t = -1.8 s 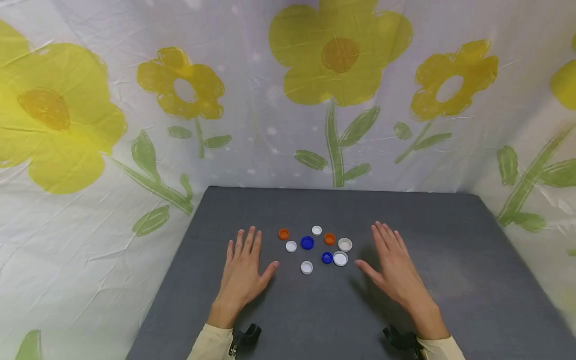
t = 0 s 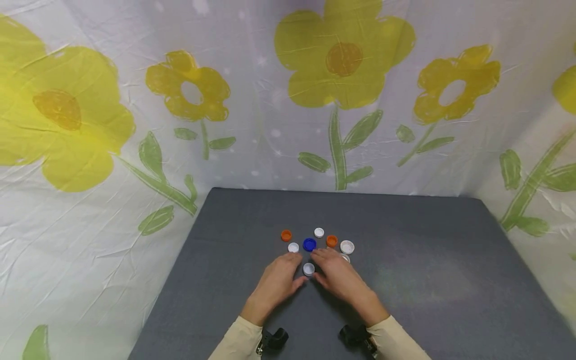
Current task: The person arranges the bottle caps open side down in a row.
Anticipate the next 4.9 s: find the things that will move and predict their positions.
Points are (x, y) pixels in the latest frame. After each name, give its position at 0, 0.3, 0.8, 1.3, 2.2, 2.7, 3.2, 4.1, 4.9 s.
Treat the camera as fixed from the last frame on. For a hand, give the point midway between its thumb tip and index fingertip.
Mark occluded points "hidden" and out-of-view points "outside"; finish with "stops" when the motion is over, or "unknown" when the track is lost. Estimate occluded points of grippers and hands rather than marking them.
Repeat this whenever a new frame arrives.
small plain white bottle cap: (309, 269) (309, 269) (309, 269) (305, 272) (307, 286) (302, 285) (301, 287) (290, 293) (282, 316)
left hand: (299, 268) (302, 269) (302, 268) (299, 272) (299, 285) (296, 285) (296, 284) (283, 293) (275, 315)
right hand: (307, 264) (306, 265) (306, 266) (302, 271) (300, 285) (299, 285) (298, 286) (284, 294) (279, 315)

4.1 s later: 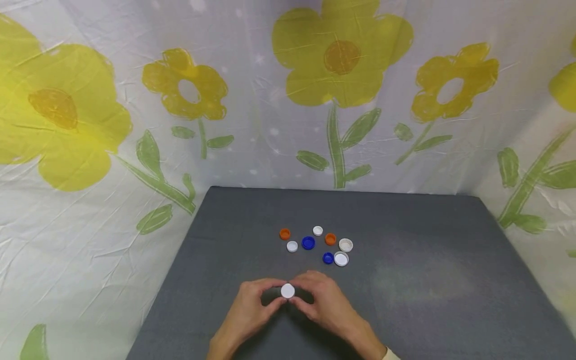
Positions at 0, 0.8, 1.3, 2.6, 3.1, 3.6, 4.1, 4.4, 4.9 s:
small plain white bottle cap: (288, 291) (281, 314) (282, 319) stops
small blue bottle cap: (328, 258) (328, 258) (328, 258) (328, 258) (328, 258) (331, 258) (328, 260) (327, 262) (322, 272)
left hand: (282, 291) (274, 314) (273, 311) (313, 258) (319, 258) (320, 258) (318, 261) (319, 263) (316, 270)
right hand: (283, 292) (278, 314) (281, 309) (328, 253) (327, 256) (325, 257) (325, 259) (325, 262) (319, 271)

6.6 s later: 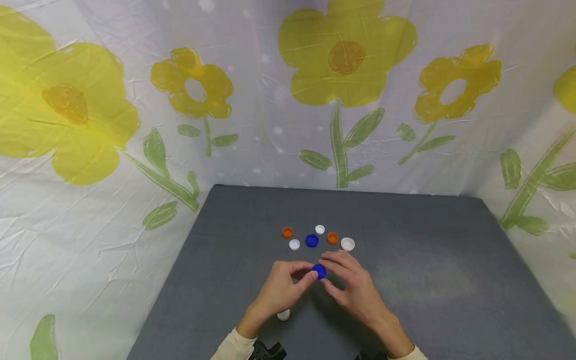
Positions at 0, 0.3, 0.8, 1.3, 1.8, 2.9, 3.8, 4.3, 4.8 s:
small blue bottle cap: (320, 271) (319, 272) (310, 290) (304, 307) (302, 315) stops
left hand: (313, 271) (312, 272) (304, 289) (297, 308) (296, 317) (288, 272) (282, 249) stops
right hand: (315, 271) (315, 272) (306, 290) (300, 306) (300, 313) (302, 282) (294, 244) stops

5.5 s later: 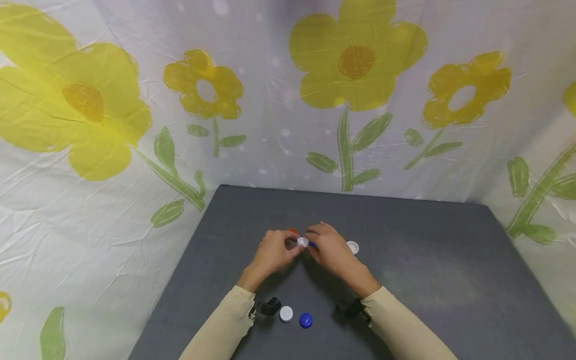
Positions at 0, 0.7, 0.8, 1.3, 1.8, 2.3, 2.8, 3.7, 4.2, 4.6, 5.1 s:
white bottle cap with green logo: (302, 242) (318, 258) (320, 263) (328, 277) (327, 274) (331, 275) (334, 291) (330, 321) (328, 325) stops
left hand: (297, 243) (311, 259) (313, 263) (321, 276) (320, 276) (323, 276) (327, 292) (320, 320) (318, 324) (318, 325) (315, 304)
right hand: (301, 242) (314, 259) (316, 262) (322, 277) (325, 273) (327, 277) (329, 291) (324, 319) (320, 323) (320, 324) (328, 310)

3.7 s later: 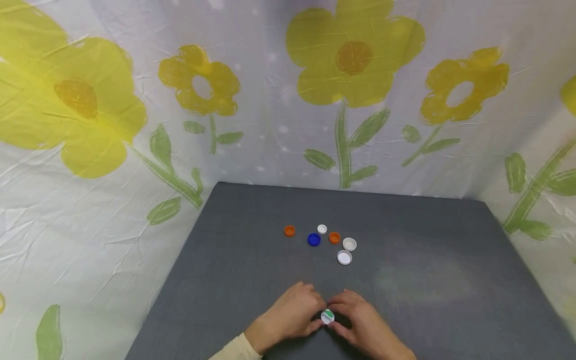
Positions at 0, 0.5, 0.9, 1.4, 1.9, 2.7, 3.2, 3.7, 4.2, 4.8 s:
large white bottle cap: (344, 257) (344, 257) (344, 257) (344, 257) (344, 257) (344, 257) (346, 258) (345, 257) (344, 258) (336, 268)
left hand: (317, 317) (316, 321) (315, 322) (313, 301) (323, 268) (332, 260) (333, 259) (334, 259) (334, 259) (326, 267)
right hand: (321, 316) (318, 320) (318, 321) (326, 307) (344, 268) (348, 258) (347, 259) (346, 260) (344, 260) (334, 268)

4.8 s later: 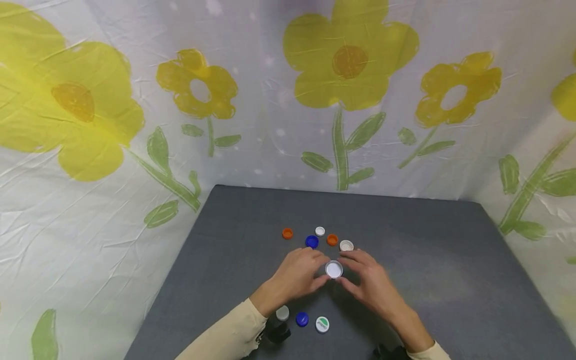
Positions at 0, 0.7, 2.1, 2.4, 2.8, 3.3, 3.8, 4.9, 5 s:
large white bottle cap: (334, 269) (332, 275) (338, 273) (345, 283) (353, 302) (353, 319) (354, 326) stops
left hand: (324, 269) (321, 274) (327, 271) (337, 282) (345, 302) (343, 318) (343, 326) (325, 287) (322, 282)
right hand: (332, 269) (329, 276) (334, 273) (342, 283) (348, 301) (347, 319) (348, 327) (343, 284) (340, 278)

